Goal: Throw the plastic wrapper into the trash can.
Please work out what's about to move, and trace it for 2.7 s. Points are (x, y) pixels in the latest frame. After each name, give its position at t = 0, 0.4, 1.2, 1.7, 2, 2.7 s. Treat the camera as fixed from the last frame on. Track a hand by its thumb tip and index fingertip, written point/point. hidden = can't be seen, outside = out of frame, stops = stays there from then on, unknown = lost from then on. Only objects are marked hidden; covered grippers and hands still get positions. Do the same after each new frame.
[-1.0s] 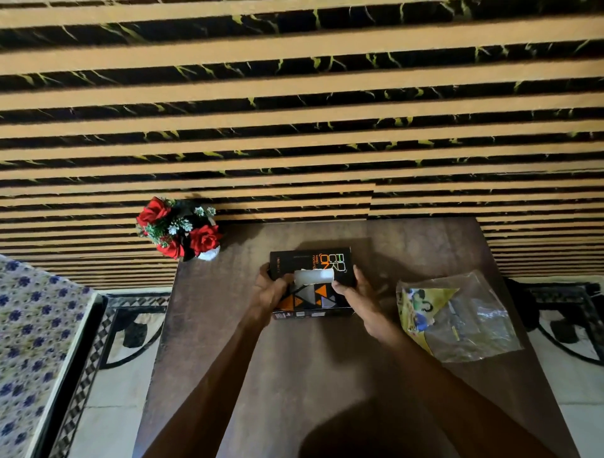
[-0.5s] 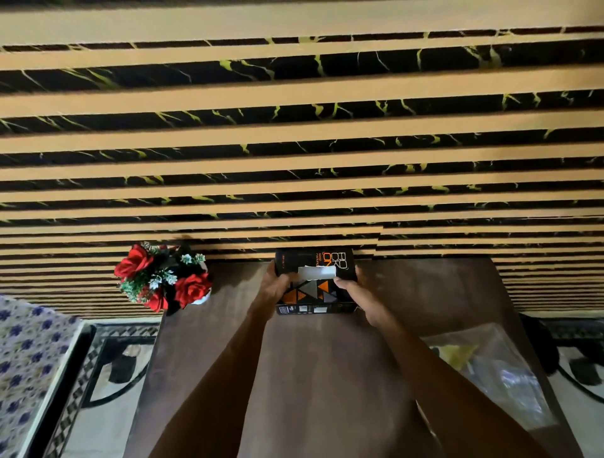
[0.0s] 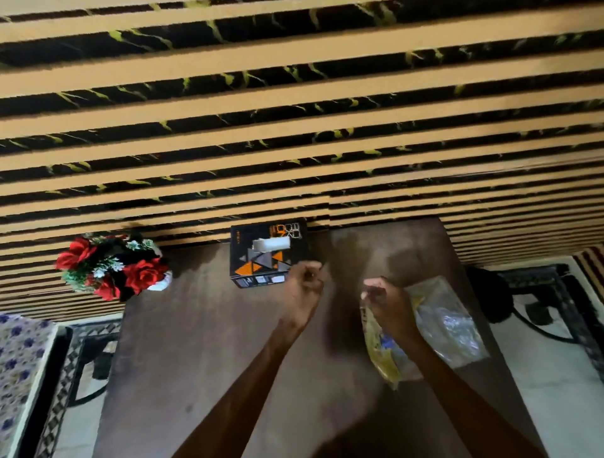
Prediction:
clear plastic wrapper with yellow print: (427, 329) (428, 339) (518, 368) outside (596, 294) (474, 292)
left hand: (319, 283)/(320, 276) (417, 350)/(409, 336) (528, 384)/(517, 343) outside outside/(581, 287) (480, 299)/(476, 297)
right hand: (363, 295)/(366, 284) (436, 355)/(456, 318) (549, 370)/(530, 345) outside outside/(599, 295) (480, 305)/(475, 293)

